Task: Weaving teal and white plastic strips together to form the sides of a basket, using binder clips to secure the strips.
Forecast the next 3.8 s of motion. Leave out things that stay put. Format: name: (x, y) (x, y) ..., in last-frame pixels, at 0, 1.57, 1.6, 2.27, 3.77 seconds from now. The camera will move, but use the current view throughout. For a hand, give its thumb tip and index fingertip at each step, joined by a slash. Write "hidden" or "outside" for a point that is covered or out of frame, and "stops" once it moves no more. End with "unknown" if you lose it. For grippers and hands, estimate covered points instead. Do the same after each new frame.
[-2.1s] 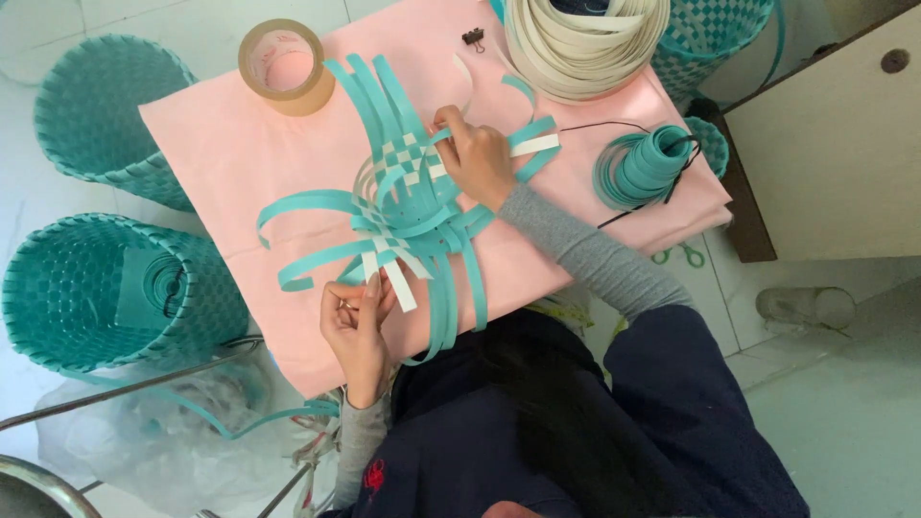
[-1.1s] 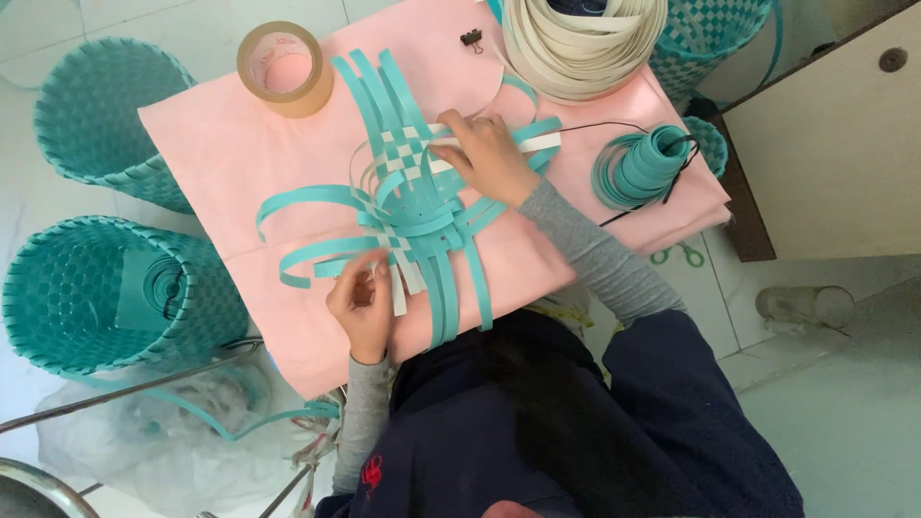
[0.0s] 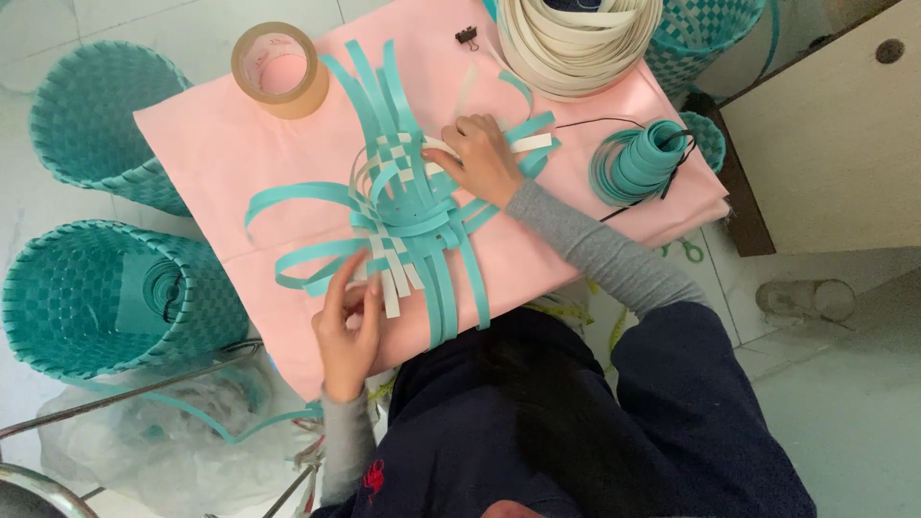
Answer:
left hand: (361, 281)/(361, 258) (422, 135)/(427, 151) (422, 134)/(426, 150) (416, 124)/(416, 147) (432, 148)/(431, 140)
right hand: (424, 152)/(452, 149) (701, 192)/(608, 203) (702, 201)/(608, 210) (659, 268)/(632, 257) (452, 168)/(442, 106)

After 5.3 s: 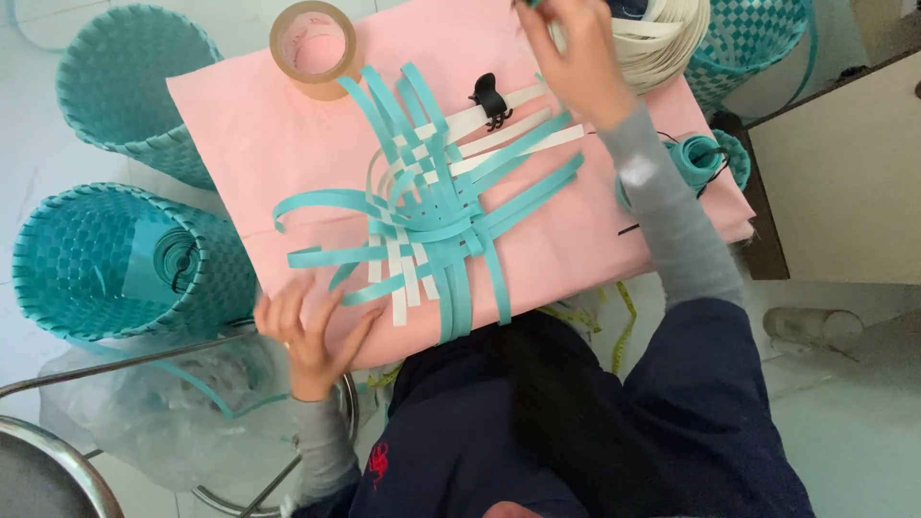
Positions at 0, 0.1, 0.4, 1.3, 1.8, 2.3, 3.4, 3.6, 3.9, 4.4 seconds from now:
teal and white woven basket piece: (427, 206) (427, 206) (426, 207) (430, 195) (435, 198) (444, 199) (452, 201) (451, 198) (459, 194) (463, 207)
small black binder clip: hidden hidden (474, 238) hidden hidden hidden (478, 217) (484, 215) (517, 193) (452, 185)
left hand: (368, 303)/(333, 292) (373, 298)/(334, 253) (372, 288)/(338, 227) (371, 253)/(374, 241) (374, 246)/(375, 239) (398, 239)/(406, 241) (406, 231)/(407, 241) (406, 218)/(407, 227) (416, 209)/(427, 207) (426, 201)/(432, 204)

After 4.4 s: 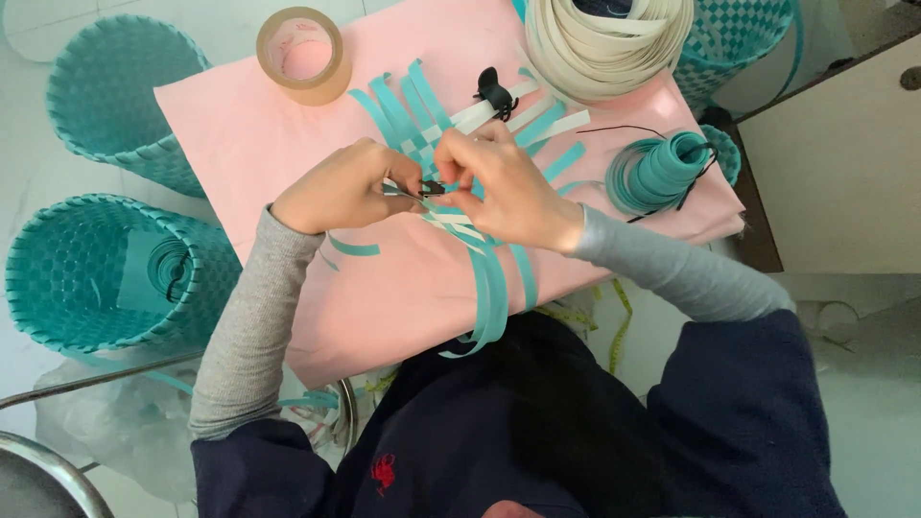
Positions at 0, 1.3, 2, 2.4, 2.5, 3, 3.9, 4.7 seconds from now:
teal and white woven basket piece: (449, 209) (437, 182) (438, 181) (430, 204) (430, 204) (430, 204) (418, 214) (418, 216)
small black binder clip: (430, 187) (415, 223) (407, 242) (367, 266) stops
black claw hair clip: (494, 94) (494, 94) (494, 94) (494, 94) (494, 94) (490, 95) (476, 125) (514, 12)
left hand: (411, 204)/(417, 206) (404, 230)/(427, 175) (385, 240)/(410, 195) (344, 282)/(353, 255) (352, 299)/(369, 281) (347, 159)/(345, 131) (416, 153)/(419, 154) (404, 159)/(405, 159)
right hand: (441, 195)/(448, 177) (420, 247)/(429, 206) (405, 262)/(434, 233) (497, 136)/(502, 138) (513, 123)/(504, 113) (486, 123)/(482, 104) (459, 100)/(451, 89) (488, 8)/outside

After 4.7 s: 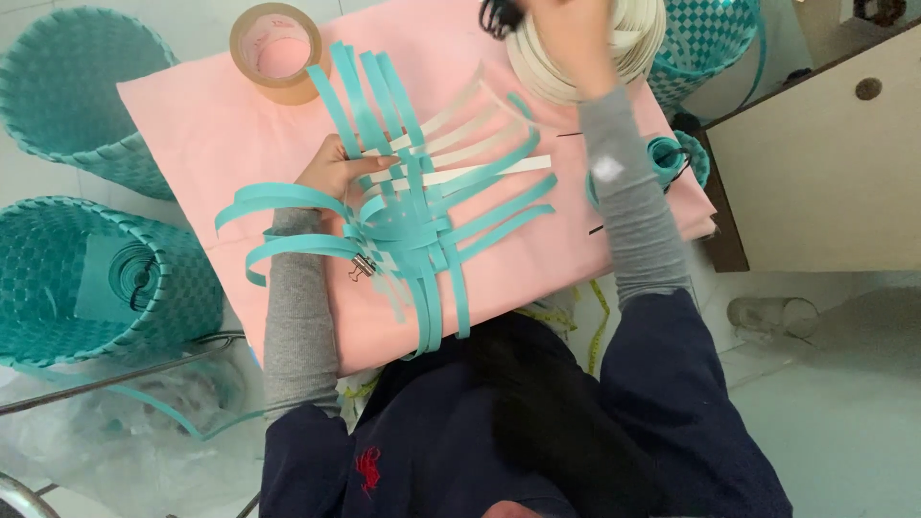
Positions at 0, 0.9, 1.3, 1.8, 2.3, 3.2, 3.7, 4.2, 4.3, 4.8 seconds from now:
teal and white woven basket piece: (403, 219) (391, 225) (397, 226) (398, 234) (397, 229) (398, 235) stops
black claw hair clip: (499, 16) (417, 119) stops
left hand: (387, 161)/(388, 161) (384, 163)/(380, 168) (377, 172)/(373, 168) (402, 169)/(408, 132) (386, 164)/(393, 157) (389, 169)/(398, 163) (385, 170)/(391, 164) (392, 171)/(396, 165) stops
right hand: (474, 11)/outside (415, 155)/(428, 148) (421, 159)/(428, 158) (405, 168)/(419, 167) (415, 160)/(432, 159) (420, 174)/(432, 171) (436, 192)/(460, 178) (435, 190)/(438, 177) (430, 191)/(441, 183) (429, 208)/(447, 192)

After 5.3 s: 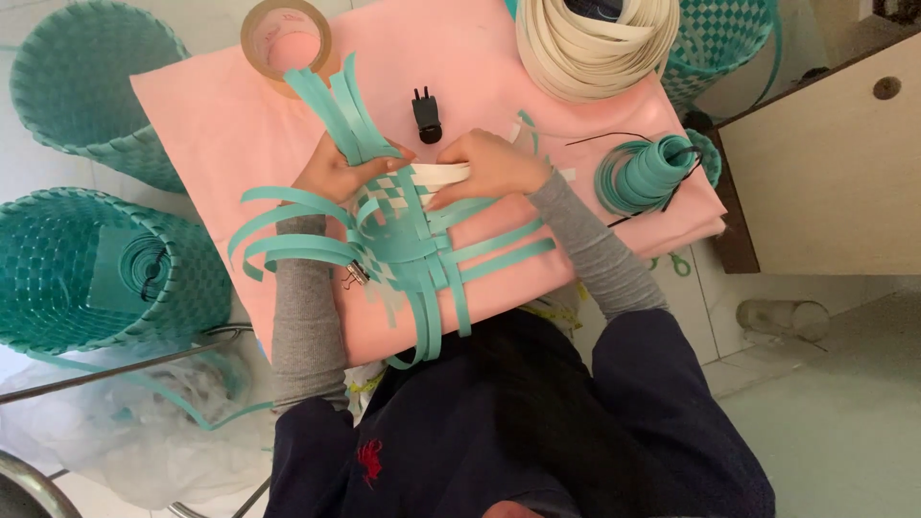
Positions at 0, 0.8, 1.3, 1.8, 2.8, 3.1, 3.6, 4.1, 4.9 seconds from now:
teal and white woven basket piece: (400, 233) (401, 236) (401, 237) (403, 237) (403, 240) (401, 239) (385, 232) (376, 224) (378, 222)
left hand: (401, 164)/(407, 159) (400, 185)/(403, 178) (400, 186)/(415, 155) (398, 186)/(415, 160) (405, 186)/(426, 169) (395, 187)/(413, 173) (369, 184)/(383, 161) (361, 171)/(372, 154) (359, 175)/(369, 158)
right hand: (436, 205)/(455, 190) (431, 188)/(441, 175) (435, 189)/(436, 170) (448, 189)/(451, 176) (431, 175)/(435, 173) (442, 174)/(449, 176) (455, 179)/(472, 180) (501, 230)/(488, 217) (454, 249)/(447, 269)

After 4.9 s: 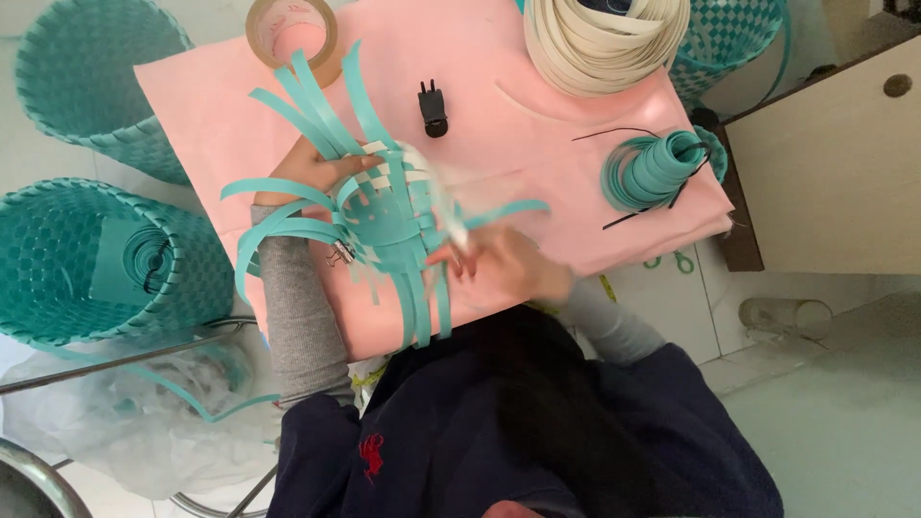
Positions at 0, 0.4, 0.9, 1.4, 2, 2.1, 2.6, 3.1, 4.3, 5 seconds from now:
teal and white woven basket piece: (383, 216) (384, 220) (384, 220) (378, 211) (361, 165) (368, 183) (401, 235) (399, 227) (422, 245) (422, 237)
small black binder clip: (341, 252) (341, 252) (341, 252) (341, 252) (334, 226) (346, 249) (396, 304) (392, 293) (414, 301) (415, 298)
left hand: (364, 169)/(373, 151) (379, 160)/(376, 167) (370, 166)/(374, 162) (365, 166)/(375, 149) (332, 120)/(325, 101) (344, 137)/(329, 117) (361, 201)/(353, 189) (361, 191)/(369, 179) (381, 202)/(386, 187) (376, 197)/(388, 173)
right hand: (460, 244)/(452, 263) (622, 105)/(547, 103) (542, 135)/(543, 132) (475, 448)/(481, 468) (497, 212)/(492, 203) (509, 206)/(499, 198) (450, 242)/(449, 232) (442, 229)/(455, 229) (338, 197)/(369, 200) (343, 175)/(372, 176)

